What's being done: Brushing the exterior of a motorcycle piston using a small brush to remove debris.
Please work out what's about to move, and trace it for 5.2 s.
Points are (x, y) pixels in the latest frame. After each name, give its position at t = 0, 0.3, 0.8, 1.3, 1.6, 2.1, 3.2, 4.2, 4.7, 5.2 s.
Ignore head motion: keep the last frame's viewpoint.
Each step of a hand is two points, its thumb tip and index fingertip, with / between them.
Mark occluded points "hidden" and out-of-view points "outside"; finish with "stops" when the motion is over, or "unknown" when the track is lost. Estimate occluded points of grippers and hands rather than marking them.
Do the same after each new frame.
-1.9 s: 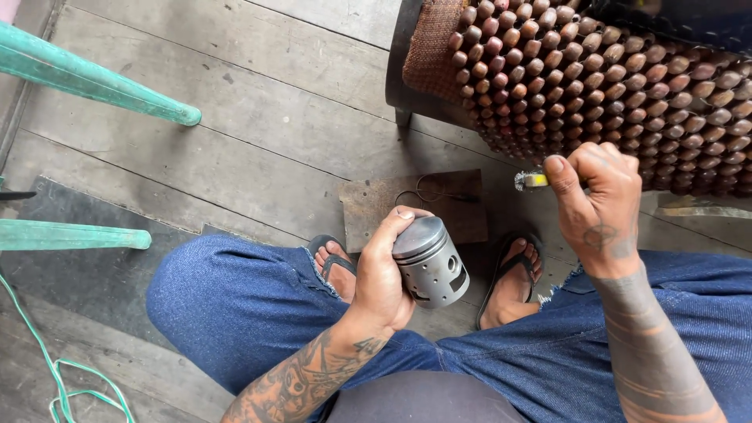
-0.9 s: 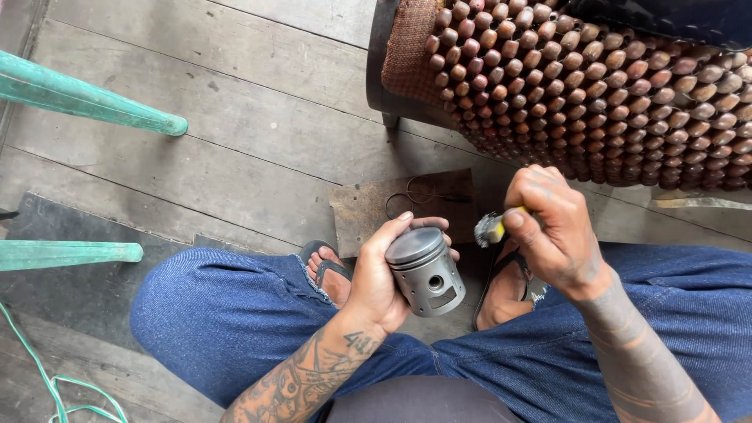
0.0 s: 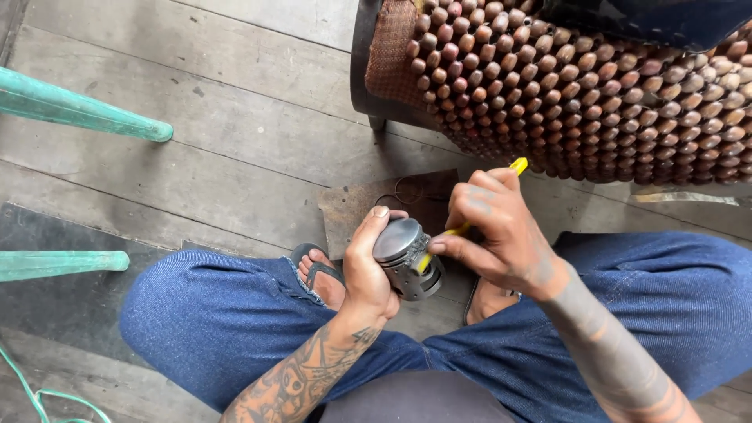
metal motorcycle piston: (407, 258) (410, 256) (410, 257) (406, 261) (402, 262) (393, 241) (381, 230) (406, 247) stops
small yellow-handled brush: (461, 226) (471, 205) (470, 209) (456, 238) (511, 171) (505, 153) (465, 182) (461, 196) (447, 218) (464, 199)
left hand: (382, 209)/(402, 215) (383, 209)/(403, 215) (384, 211)/(404, 213) (383, 214)/(401, 219) (377, 211)/(398, 217) (362, 200)/(384, 201) (359, 193)/(383, 193) (387, 209)/(403, 207) stops
right hand: (426, 246)/(456, 237) (440, 221)/(465, 212) (436, 229)/(462, 217) (421, 263)/(446, 250) (485, 166)/(497, 180) (520, 143)/(501, 170) (449, 200)/(434, 190) (437, 213)/(442, 208) (422, 238)/(427, 238) (440, 215)/(444, 214)

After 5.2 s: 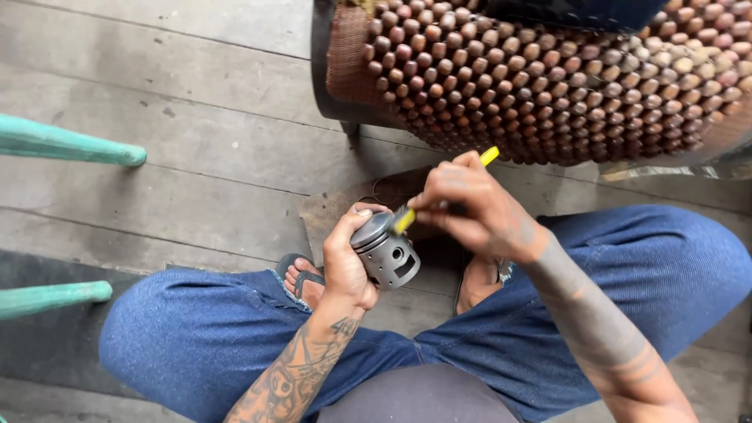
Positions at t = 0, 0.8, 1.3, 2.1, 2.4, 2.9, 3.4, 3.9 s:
metal motorcycle piston: (385, 250) (386, 252) (390, 256) (401, 243) (402, 243) (428, 247) (399, 254) (387, 266)
small yellow-handled brush: (435, 197) (446, 191) (445, 198) (468, 180) (482, 167) (506, 189) (452, 210) (455, 188)
left hand: (364, 214)/(381, 212) (366, 213)/(388, 209) (370, 219)/(387, 216) (373, 203)/(388, 205) (370, 204)/(389, 207) (398, 208)/(417, 210) (370, 221)/(384, 220) (361, 230)/(381, 226)
right hand: (413, 215)/(417, 214) (425, 212)/(428, 208) (419, 219)/(427, 213) (476, 187)/(468, 173) (499, 175)/(484, 159) (518, 191)/(509, 177) (468, 214)/(451, 198) (442, 205)/(436, 193)

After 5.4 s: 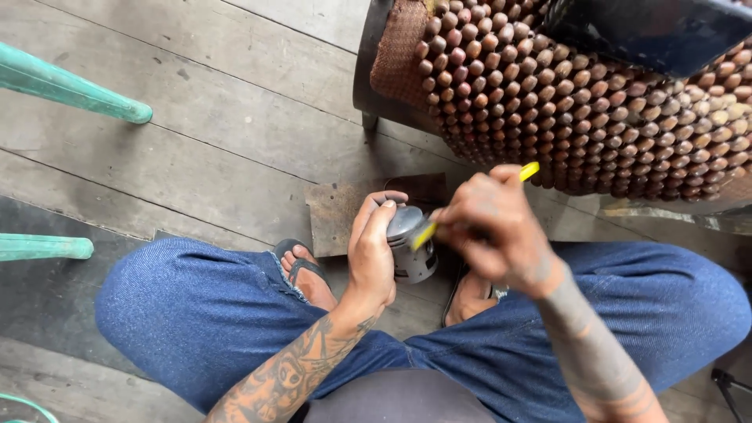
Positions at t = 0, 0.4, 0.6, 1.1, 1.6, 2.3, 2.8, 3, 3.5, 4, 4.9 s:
metal motorcycle piston: (411, 244) (404, 239) (404, 239) (409, 239) (409, 241) (411, 243) (411, 243) (411, 242) (410, 252) (404, 260) (412, 235)
small yellow-handled brush: (463, 213) (464, 199) (469, 199) (457, 218) (464, 208) (470, 201) (457, 222) (464, 213) (504, 160) (521, 164) (499, 183)
left hand: (390, 204)/(405, 198) (382, 200)/(395, 194) (381, 201)/(393, 197) (382, 200)/(393, 197) (380, 202)/(390, 198) (383, 202)/(393, 199) (386, 203)/(395, 201) (385, 200)/(395, 198) (388, 208)/(404, 207) (384, 205)/(416, 209) (392, 194)/(412, 193)
right hand: (440, 230)/(443, 226) (436, 221)/(438, 221) (441, 213)/(442, 209) (427, 233)/(433, 236) (439, 226)/(441, 228) (444, 216)/(449, 216) (430, 244)/(434, 244) (435, 231)/(442, 234) (501, 162)/(500, 155) (517, 169)/(517, 157) (497, 195)/(495, 179)

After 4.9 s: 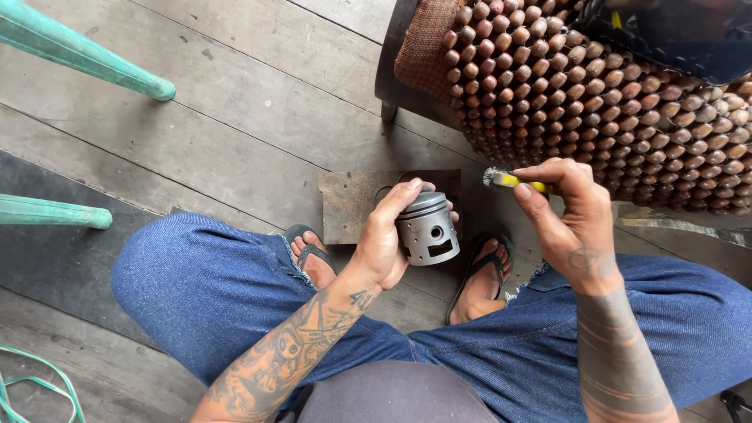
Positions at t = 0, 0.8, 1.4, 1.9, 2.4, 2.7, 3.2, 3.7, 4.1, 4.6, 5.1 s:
metal motorcycle piston: (427, 228) (452, 221) (447, 229) (449, 236) (473, 252) (471, 247) (463, 245) (447, 241) stops
small yellow-handled brush: (522, 182) (533, 174) (537, 171) (525, 182) (502, 176) (497, 170) (546, 174) (504, 193) (514, 202) (520, 194) (506, 209)
left hand: (410, 185)/(430, 186) (465, 246)/(437, 177) (461, 248)/(456, 189) (461, 251)/(460, 193) (487, 278)/(467, 202) (462, 250)/(459, 205) (450, 231)/(471, 198) (419, 206)/(458, 186) (429, 214)/(451, 184) (422, 211)/(443, 190) (420, 208)/(442, 190)
right hand: (518, 194)/(517, 178) (527, 176)/(529, 164) (531, 176)/(532, 164) (536, 173)/(528, 167) (513, 175)/(504, 176) (506, 164)/(499, 159) (559, 168)/(552, 161) (512, 200)/(499, 188) (485, 222)/(490, 216) (487, 209)/(497, 206) (466, 231)/(480, 228)

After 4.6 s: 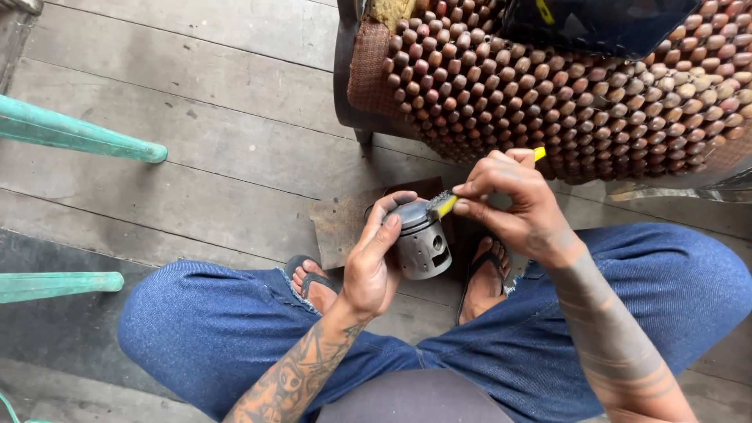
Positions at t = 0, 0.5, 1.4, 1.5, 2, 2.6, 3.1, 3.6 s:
small yellow-handled brush: (479, 187) (468, 203) (473, 199) (470, 201) (467, 202) (462, 203) (474, 190) (465, 207)
right hand: (451, 205)/(461, 201) (434, 229)/(448, 224) (440, 222)/(457, 216) (437, 223)/(453, 219) (438, 223)/(454, 219) (434, 224)/(447, 216) (445, 204)/(454, 197) (436, 228)/(446, 223)

